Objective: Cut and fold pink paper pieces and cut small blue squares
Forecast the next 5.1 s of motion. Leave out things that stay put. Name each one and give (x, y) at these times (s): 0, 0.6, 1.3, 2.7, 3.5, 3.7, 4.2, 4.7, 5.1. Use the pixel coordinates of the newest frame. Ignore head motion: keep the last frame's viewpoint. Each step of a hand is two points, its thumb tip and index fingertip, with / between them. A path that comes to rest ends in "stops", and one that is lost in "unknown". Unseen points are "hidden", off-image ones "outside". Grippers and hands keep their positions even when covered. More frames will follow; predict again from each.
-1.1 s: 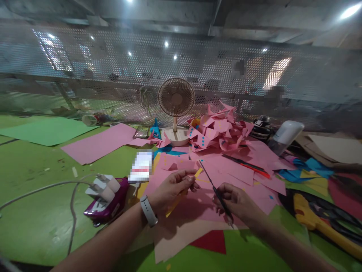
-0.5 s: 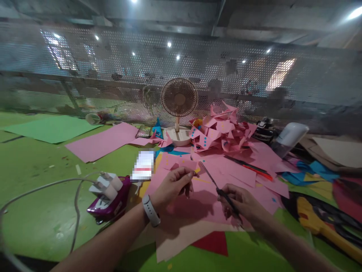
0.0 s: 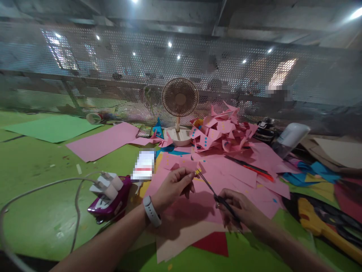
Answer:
black scissors: (217, 198) (217, 198) (219, 199) (217, 202) (217, 202) (224, 191) (232, 190) (232, 191) (236, 171)
yellow paper strip: (197, 172) (197, 172) (196, 173) (181, 190) (181, 194) (181, 195) stops
left hand: (197, 175)/(196, 180) (196, 174)/(199, 178) (195, 176)/(197, 178) (196, 179)/(202, 175) (189, 168)/(194, 168) (188, 168)/(192, 167) (186, 166)/(188, 167) (193, 174)/(195, 175) (193, 173)/(196, 173)
right hand: (213, 205)/(219, 207) (212, 206)/(219, 209) (215, 207)/(221, 211) (211, 209)/(219, 213) (212, 210)/(221, 211) (227, 197)/(231, 200) (236, 197)/(240, 198) (223, 182)/(220, 185) (194, 173)/(192, 176)

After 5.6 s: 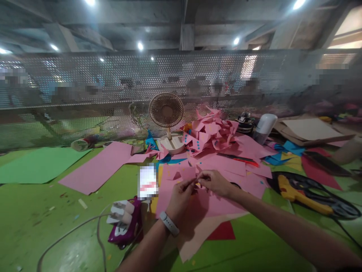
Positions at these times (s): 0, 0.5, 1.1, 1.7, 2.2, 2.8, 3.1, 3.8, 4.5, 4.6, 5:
yellow hot glue gun: (296, 195) (296, 195) (296, 195) (296, 195) (296, 195) (296, 195) (295, 193) (292, 190) (229, 169) (224, 171) (223, 181)
left hand: (198, 183)/(201, 180) (198, 183)/(200, 181) (195, 180)/(197, 177) (185, 174)/(185, 170) (178, 171)/(179, 169) (193, 178)/(194, 177) (189, 174)/(189, 174) (191, 175)/(189, 176) (190, 175)/(191, 180) (190, 175)/(191, 181) (192, 176)/(195, 180)
right hand: (199, 181)/(198, 183) (199, 180)/(199, 183) (211, 164)/(211, 167) (219, 162)/(218, 163) (193, 169)/(193, 165) (201, 167)/(201, 169) (257, 172)/(252, 170) (303, 199)/(290, 181) (225, 180)/(222, 176) (219, 182)/(217, 178) (216, 187)/(213, 182)

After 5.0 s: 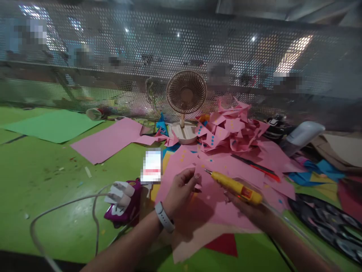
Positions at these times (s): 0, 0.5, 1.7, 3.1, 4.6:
yellow hot glue gun: (238, 189) (230, 197) (224, 199) hidden (329, 228)
right hand: (228, 195)/(224, 187) (232, 199)/(223, 190) (230, 200)/(221, 189) (284, 190)/(279, 186) (220, 168)/(220, 167)

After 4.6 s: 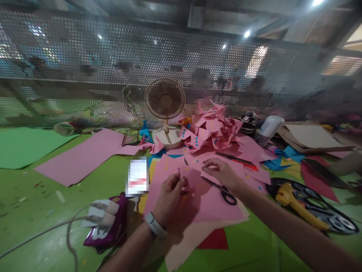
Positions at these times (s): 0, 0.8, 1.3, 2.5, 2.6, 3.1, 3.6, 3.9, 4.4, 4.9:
small pink paper cutout: (192, 175) (186, 173) (184, 173) (185, 175) (186, 174) stops
left hand: (187, 178)/(188, 183) (186, 180)/(188, 181) (187, 180)/(187, 178) (188, 181)/(188, 177) (189, 181)/(189, 177) (187, 181)/(188, 182) (188, 181)/(189, 175) stops
right hand: (204, 168)/(205, 167) (192, 174)/(192, 173) (190, 174)/(190, 174) (191, 175)/(191, 176) (190, 175)/(192, 173) (197, 172)/(196, 168) (194, 179)/(193, 176) stops

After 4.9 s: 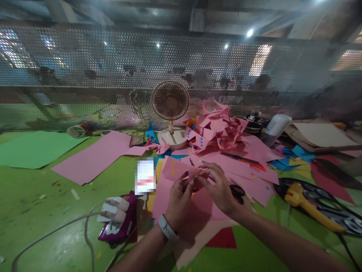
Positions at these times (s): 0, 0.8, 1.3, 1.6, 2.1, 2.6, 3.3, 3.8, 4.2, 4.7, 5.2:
small pink paper cutout: (195, 174) (194, 175) (197, 177) (198, 178) (198, 179) (197, 180) (196, 181) (196, 180) (197, 183) stops
left hand: (194, 181)/(192, 173) (195, 181)/(193, 175) (195, 181)/(194, 174) (197, 181)/(198, 178) (197, 181)/(197, 181) (197, 181)/(197, 182) (198, 182)/(197, 177) (198, 181)/(198, 179) (199, 180)/(195, 185) (196, 177)/(196, 186) (197, 178)/(198, 186)
right hand: (200, 177)/(199, 176) (200, 178)/(199, 177) (204, 176)/(204, 169) (206, 174)/(203, 168) (205, 176)/(202, 170) (204, 178)/(201, 170) (203, 178)/(202, 171) (203, 176)/(202, 170) (201, 178)/(200, 171) (200, 179)/(199, 176) (200, 180)/(199, 176)

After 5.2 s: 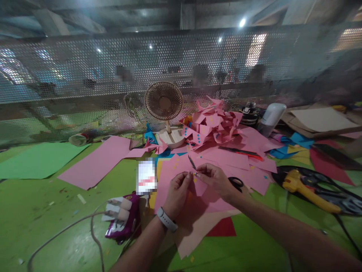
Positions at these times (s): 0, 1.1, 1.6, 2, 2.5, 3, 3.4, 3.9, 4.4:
yellow hot glue gun: (302, 188) hidden (295, 184) (265, 187) (213, 191) (207, 193) (207, 193) (256, 180) hidden
small pink paper cutout: (196, 180) (185, 168) (185, 167) (182, 166) (184, 166) (185, 165) (185, 165) (181, 164) (166, 160)
left hand: (193, 174)/(195, 181) (189, 174)/(186, 174) (188, 173)/(185, 174) (186, 171)/(182, 175) (186, 172)/(185, 177) (189, 172)/(189, 173) (189, 172)/(190, 173) (185, 170)/(184, 174) (175, 166)/(175, 167)

